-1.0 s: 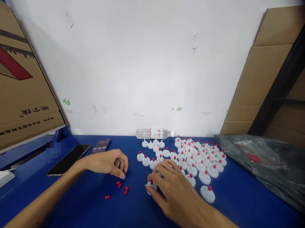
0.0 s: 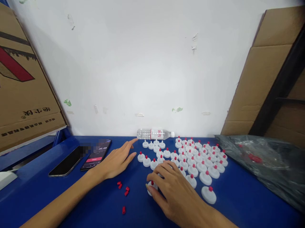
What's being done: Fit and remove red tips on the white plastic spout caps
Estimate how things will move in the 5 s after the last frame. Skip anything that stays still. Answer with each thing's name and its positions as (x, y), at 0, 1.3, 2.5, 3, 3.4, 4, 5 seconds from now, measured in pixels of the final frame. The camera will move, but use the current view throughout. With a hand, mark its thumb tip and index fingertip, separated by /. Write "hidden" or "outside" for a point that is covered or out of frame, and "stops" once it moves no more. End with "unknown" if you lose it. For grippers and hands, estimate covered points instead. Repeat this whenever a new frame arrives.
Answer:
white spout cap: (145, 144) (131, 148) (153, 176) (154, 177) (157, 173) (157, 172) (143, 171)
small red tip: (123, 210) (123, 210) (107, 204) (125, 193) hidden hidden hidden
left hand: (135, 152)/(137, 139) (134, 143)/(129, 146) (120, 196)/(99, 207) (126, 191)/(126, 203) (149, 170)/(152, 176) (148, 171)/(145, 183) (140, 166)/(128, 178)
right hand: (150, 185)/(147, 185) (155, 175)/(150, 175) (151, 179)/(151, 173) (152, 180)/(150, 172) (155, 176)/(155, 172) (151, 178)/(153, 168) (144, 187)/(150, 156)

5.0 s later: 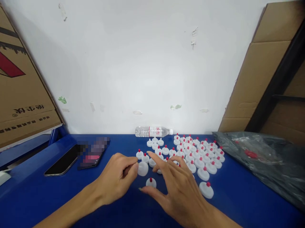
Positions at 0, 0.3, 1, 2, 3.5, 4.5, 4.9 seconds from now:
white spout cap: (151, 184) (150, 185) (149, 177) hidden hidden hidden hidden
white spout cap: (142, 168) (141, 171) (136, 167) stops
white spout cap: (150, 144) (150, 144) (150, 143) (152, 176) (149, 179) (149, 182) (148, 185)
left hand: (139, 164)/(127, 176) (141, 164)/(132, 175) (150, 138)/(150, 137) (147, 171)/(147, 173) (140, 171)/(138, 176) (144, 177)/(145, 182) (143, 177)/(143, 185)
right hand: (144, 185)/(150, 154) (148, 188)/(157, 193) (153, 186)/(158, 200) (146, 185)/(145, 168) (148, 186)/(144, 168) (147, 190)/(142, 170) (148, 189)/(143, 172)

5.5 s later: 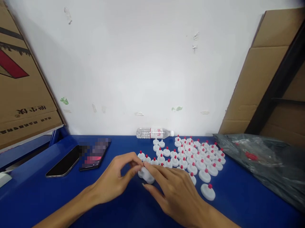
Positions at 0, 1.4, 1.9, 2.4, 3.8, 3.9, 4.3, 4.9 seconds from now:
white spout cap: (156, 142) (152, 136) (153, 176) (152, 178) (154, 176) (155, 176) (153, 179) (138, 166)
small red tip: hidden hidden hidden hidden (147, 170) (147, 172) (141, 167) (133, 161)
left hand: (141, 164)/(141, 170) (153, 134)/(153, 135) (148, 169)/(149, 171) (117, 182)/(123, 178) (149, 170)/(147, 181) (149, 173)/(146, 184) (150, 179)/(145, 191) (135, 154)/(124, 165)
right hand: (148, 183)/(144, 165) (159, 183)/(150, 177) (152, 179)/(149, 167) (153, 180)/(148, 172) (155, 177)/(153, 171) (157, 177)/(154, 171) (152, 184)/(152, 178) (149, 182)/(145, 165)

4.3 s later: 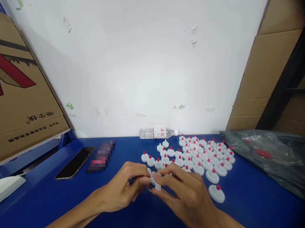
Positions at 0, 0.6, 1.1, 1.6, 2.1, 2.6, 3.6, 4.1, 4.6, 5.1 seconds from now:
white spout cap: (156, 181) (140, 168) (133, 164) stops
white spout cap: (160, 148) (160, 148) (160, 148) (158, 147) (160, 180) (157, 180) (157, 182) (157, 179) (159, 179) (157, 187)
small red tip: (143, 169) (136, 163) (131, 159) stops
small red tip: hidden hidden hidden hidden hidden hidden (143, 172) (148, 166) (151, 170) (157, 172)
left hand: (152, 181)/(148, 194) (138, 155)/(127, 166) (134, 148)/(131, 156) (163, 142)/(163, 137) (158, 172)/(157, 178) (131, 193)/(131, 182) (146, 175)/(144, 177) (155, 169)/(154, 173) (157, 172)/(158, 180) (159, 177)/(155, 194)
right hand: (155, 187)/(154, 180) (152, 184)/(148, 166) (158, 184)/(151, 183) (161, 187)/(153, 186) (152, 183)/(151, 162) (155, 183)/(150, 172) (156, 187)/(151, 177) (158, 182)/(155, 175) (158, 182)/(156, 174) (156, 194)/(153, 182)

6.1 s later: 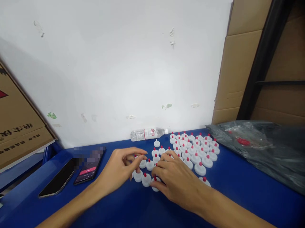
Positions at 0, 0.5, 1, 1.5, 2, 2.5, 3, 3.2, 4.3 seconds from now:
white spout cap: (157, 144) (157, 144) (157, 144) (150, 140) (149, 174) (144, 187) (144, 186) (143, 182) (124, 159)
left hand: (146, 156)/(147, 155) (160, 137)/(159, 133) (160, 140)/(160, 137) (146, 137)/(144, 135) (142, 169)/(144, 172) (139, 175)/(140, 192) (138, 176)/(141, 192) (136, 176)/(132, 194) (123, 152)/(127, 153)
right hand: (151, 184)/(155, 180) (148, 182)/(153, 188) (149, 186)/(153, 191) (153, 159)/(155, 138) (145, 181)/(151, 176) (140, 193)/(146, 183) (139, 194)/(145, 181) (139, 191)/(138, 171) (193, 125)/(187, 134)

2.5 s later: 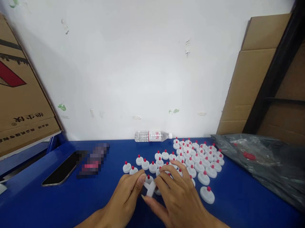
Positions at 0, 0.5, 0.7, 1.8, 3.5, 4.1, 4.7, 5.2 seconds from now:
white spout cap: (149, 182) (149, 182) (149, 182) (149, 182) (149, 182) (149, 182) (149, 182) (154, 174)
white spout cap: (159, 187) (159, 187) (159, 187) (159, 187) (159, 187) (159, 187) (159, 185) (163, 179)
white spout cap: (150, 188) (150, 187) (149, 182) (128, 158) hidden (130, 157) stops
small red tip: (149, 177) (149, 177) (149, 177) (149, 177) (149, 177) (149, 177) (149, 177) (154, 170)
small red tip: (158, 181) (158, 181) (158, 181) (158, 181) (158, 181) (158, 181) (159, 182) (163, 176)
left hand: (145, 176)/(144, 193) (144, 176)/(145, 192) (142, 176)/(137, 193) (127, 151)/(130, 152) (135, 156)/(138, 147) (126, 147)/(131, 142) (131, 161)/(128, 169) (132, 162)/(137, 165)
right hand: (146, 193)/(152, 184) (145, 194)/(150, 182) (145, 191)/(145, 172) (199, 132)/(192, 140) (197, 131)/(186, 141) (203, 128)/(193, 137) (135, 224)/(130, 215) (137, 223)/(133, 192)

